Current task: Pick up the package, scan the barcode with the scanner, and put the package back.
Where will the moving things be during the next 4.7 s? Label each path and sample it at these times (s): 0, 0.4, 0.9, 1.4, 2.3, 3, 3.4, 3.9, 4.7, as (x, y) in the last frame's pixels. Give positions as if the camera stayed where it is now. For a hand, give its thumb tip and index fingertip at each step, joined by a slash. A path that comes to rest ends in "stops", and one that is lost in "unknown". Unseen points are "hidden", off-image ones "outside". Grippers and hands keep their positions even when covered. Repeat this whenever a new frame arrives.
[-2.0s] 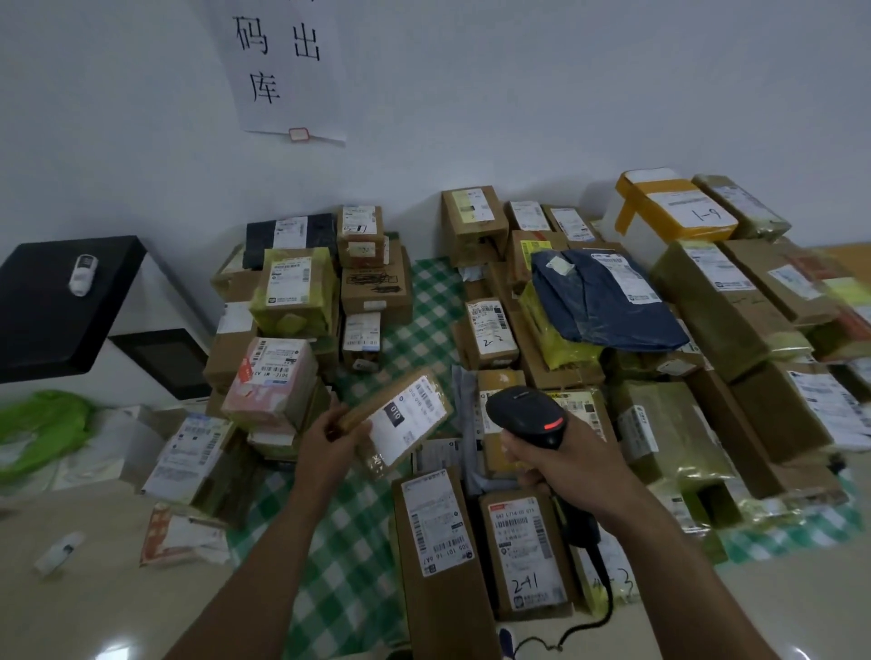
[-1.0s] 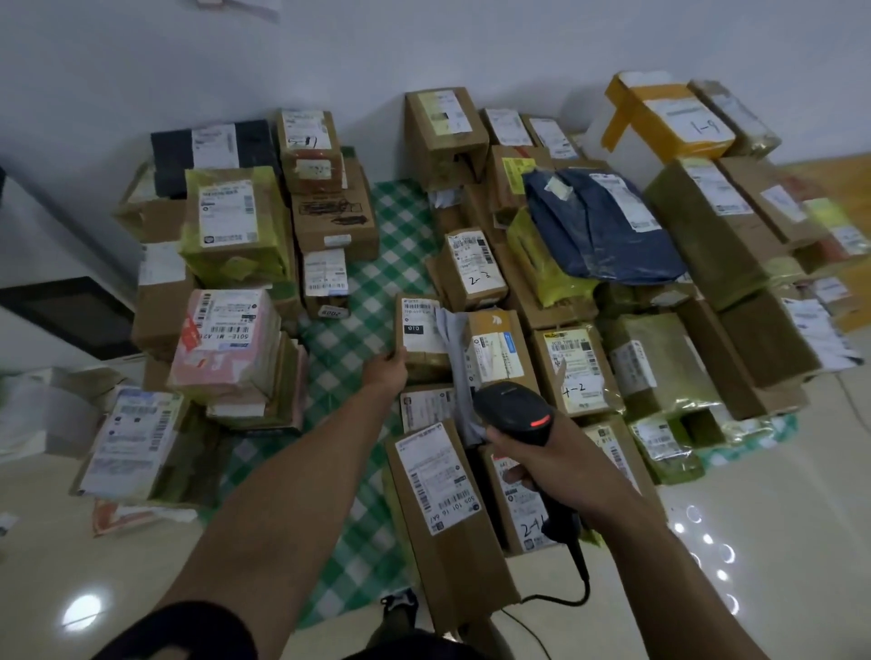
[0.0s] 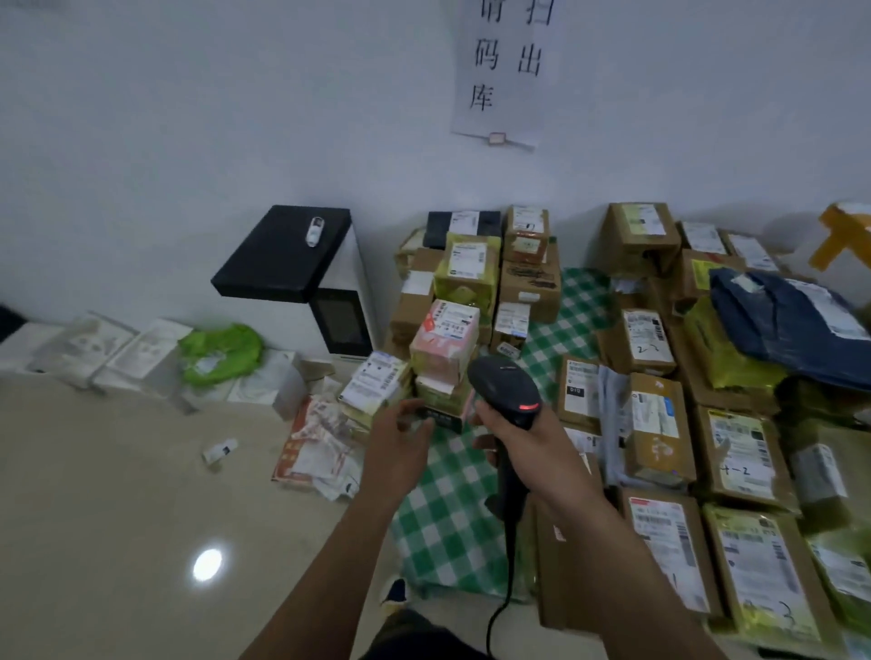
black handheld barcode scanner: (506, 393) (465, 321) (470, 323) (482, 319) (479, 272) (520, 272) (606, 310) (603, 333) (508, 335)
pink box with red sticker: (445, 339) (440, 331) (443, 327) (448, 307) (447, 213) (471, 199) (557, 284) (575, 318) (516, 268)
brown box with large 010 label: (442, 386) (442, 386) (442, 386) (442, 386) (442, 386) (442, 386) (442, 386) (442, 386) (453, 367)
left hand: (430, 418)/(424, 403) (422, 329)/(419, 320) (434, 331)/(446, 321) (436, 321)/(433, 294) (462, 256)/(444, 212) (489, 256)/(468, 213) (564, 335)/(556, 297) (583, 382)/(574, 358) (457, 377)/(457, 326)
right hand: (477, 403)/(480, 390) (439, 322)/(452, 311) (447, 320)/(460, 313) (460, 325)/(472, 311) (457, 274)/(464, 269) (497, 272)/(504, 267) (580, 302)/(592, 302) (577, 328)/(585, 327) (487, 334)/(495, 331)

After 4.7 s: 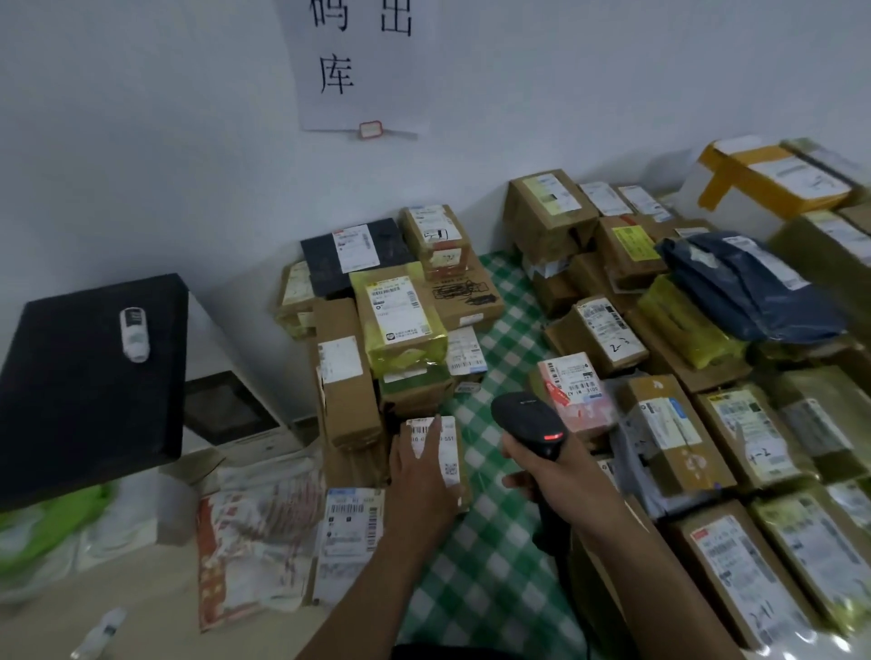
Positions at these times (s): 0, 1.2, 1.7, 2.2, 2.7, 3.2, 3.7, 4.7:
black handheld barcode scanner: (531, 426) (564, 408) (597, 406) (601, 416) (688, 435) (701, 452) (640, 454) (563, 453)
brown box with large 010 label: (437, 457) (494, 418) (523, 371) (529, 377) (619, 473) (662, 514) (642, 519) (642, 519)
black and pink box: hidden (437, 463) (437, 463) (437, 463) (437, 463) (437, 463) (437, 463) (486, 449)
left hand: (457, 478)/(429, 410) (499, 455)/(454, 400) (535, 406)/(479, 343) (540, 410)/(484, 345) (615, 511)/(552, 427) (652, 545)/(589, 468) (531, 471)/(517, 453) (493, 488)/(451, 432)
right hand: (504, 435)/(507, 423) (537, 416)/(544, 390) (565, 417)/(564, 410) (567, 422)/(569, 412) (647, 432)/(653, 416) (664, 448)/(671, 433) (607, 454)/(612, 444) (536, 456)/(540, 444)

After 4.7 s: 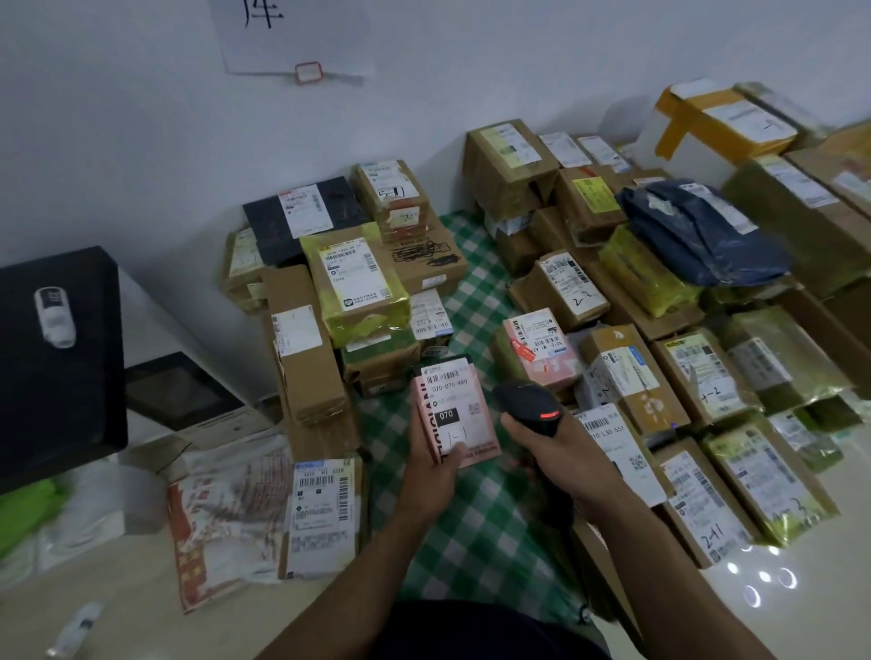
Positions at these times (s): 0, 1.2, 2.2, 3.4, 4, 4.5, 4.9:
black handheld barcode scanner: (529, 408) (523, 385) (536, 390) (481, 420) (423, 460) (445, 434) (505, 414)
black and pink box: (455, 411) (449, 372) (454, 390) (475, 507) stops
yellow-taped box with blue-marked label: (324, 516) (324, 516) (324, 516) (324, 516) (313, 534) (363, 502) (431, 442)
left hand: (464, 448)/(420, 397) (457, 397)/(397, 337) (458, 407)/(399, 344) (438, 475)/(426, 451) (340, 530)/(314, 492) (401, 495)/(328, 437) (448, 448)/(383, 387)
right hand: (504, 413)/(508, 401) (499, 404)/(495, 376) (510, 409)/(507, 381) (458, 437)/(462, 415) (403, 483)/(406, 463) (416, 456)/(422, 425) (474, 432)/(481, 409)

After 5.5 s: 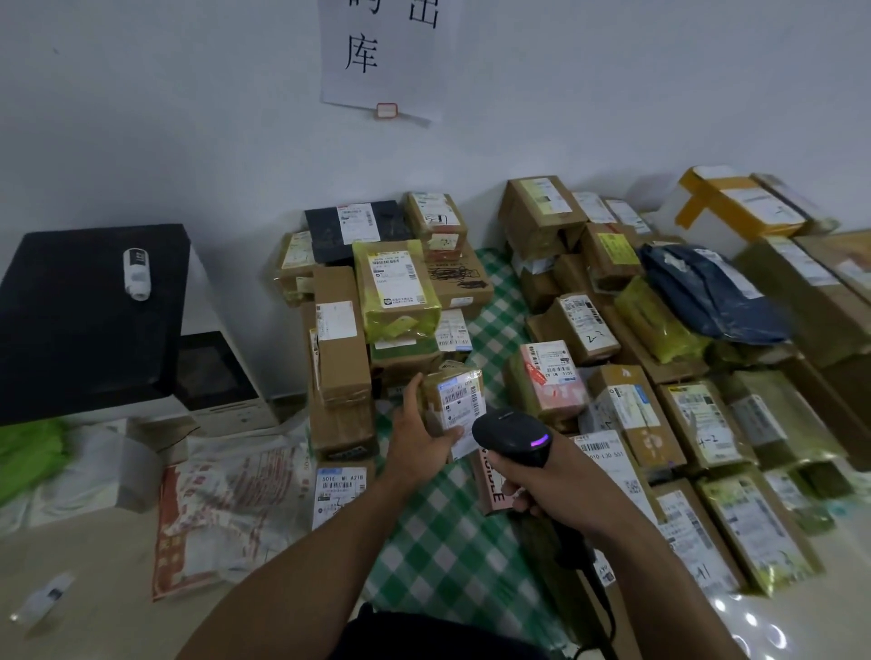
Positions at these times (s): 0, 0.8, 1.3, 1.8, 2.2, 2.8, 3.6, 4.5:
black handheld barcode scanner: (514, 440) (541, 453) (524, 483) (479, 486) (447, 490) (465, 467) (498, 462) (519, 467)
yellow-taped box with blue-marked label: (457, 407) (468, 524) (503, 549) (484, 582) stops
small brown box with handwritten label: (340, 495) (340, 495) (340, 495) (335, 503) (329, 520) (377, 516) (429, 441) (417, 464)
left hand: (463, 434)/(419, 375) (462, 545)/(441, 489) (495, 560)/(475, 517) (367, 503)/(350, 478) (364, 554)/(340, 504) (423, 536)/(380, 456) (451, 456)/(392, 392) (434, 481)/(393, 420)
right hand: (492, 455)/(495, 457) (516, 463)/(519, 454) (497, 492)/(501, 483) (455, 500)/(461, 481) (423, 509)/(428, 487) (435, 486)/(445, 452) (473, 482)/(479, 456) (491, 483)/(496, 454)

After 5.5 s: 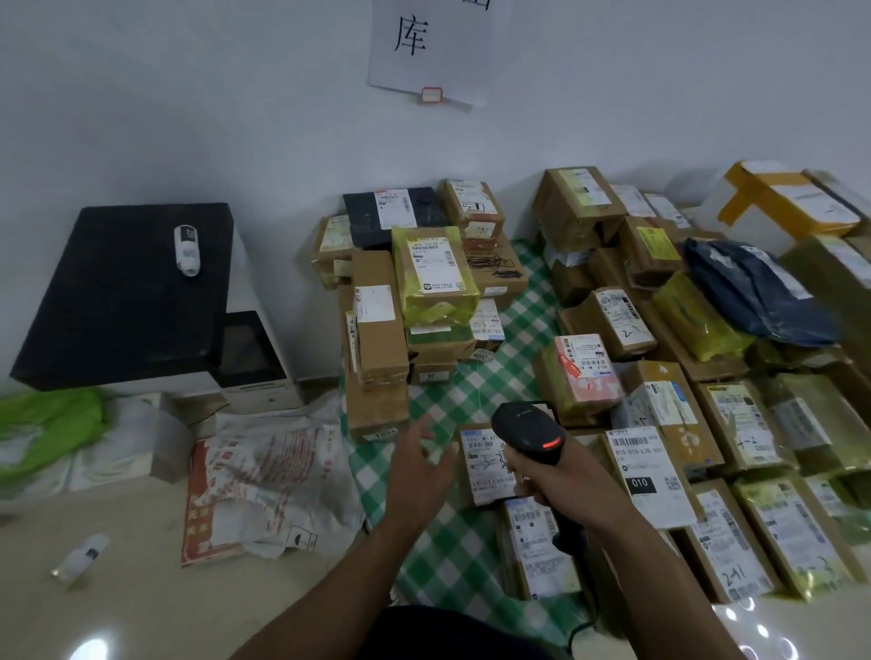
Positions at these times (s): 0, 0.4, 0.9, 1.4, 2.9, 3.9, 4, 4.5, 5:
black handheld barcode scanner: (529, 434) (511, 420) (507, 422) (529, 393) (517, 436) (521, 441) (513, 445) (510, 440) (500, 426)
long narrow brown box: (377, 314) (377, 311) (376, 317) (482, 365) (451, 386) (433, 491) (430, 498) (442, 512) (447, 528)
left hand: (455, 442)/(428, 416) (403, 353)/(362, 333) (401, 369)/(359, 346) (489, 466)/(435, 393) (437, 405)/(436, 360) (412, 534)/(407, 465) (419, 539)/(406, 468) (443, 497)/(416, 438) (414, 426)/(402, 416)
right hand: (506, 450)/(509, 433) (487, 434)/(493, 412) (486, 437)/(490, 417) (495, 402)/(517, 376) (489, 461)/(512, 419) (491, 462)/(510, 431) (485, 467)/(503, 432) (484, 462)/(504, 431) (475, 445)/(489, 418)

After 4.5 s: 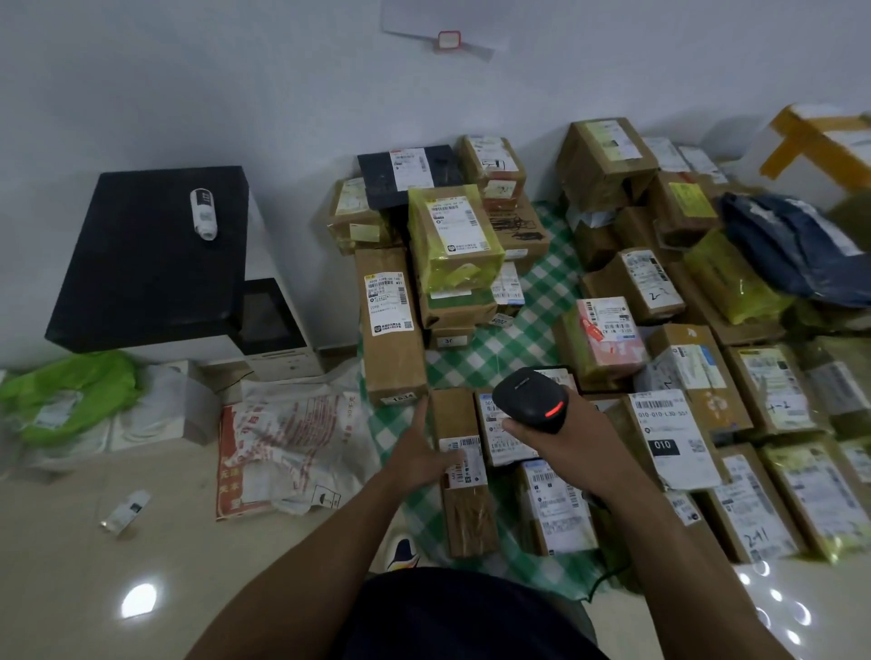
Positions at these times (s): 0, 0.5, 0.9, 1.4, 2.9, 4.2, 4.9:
black handheld barcode scanner: (532, 401) (521, 388) (527, 383) (516, 384) (534, 363) (543, 356) (621, 390)
long brown box with yellow-cornered label: (391, 321) (391, 321) (395, 315) (379, 329) (421, 344) (389, 340) (575, 431)
left hand: (464, 458)/(437, 401) (434, 389)/(422, 379) (425, 368)/(363, 356) (422, 397)/(357, 368) (428, 372)/(366, 317) (407, 375)/(330, 318) (577, 433)/(542, 399)
right hand: (505, 422)/(526, 393) (496, 406)/(510, 380) (502, 404)/(515, 379) (492, 405)/(505, 380) (501, 387)/(513, 350) (514, 370)/(513, 350) (589, 400)/(596, 374)

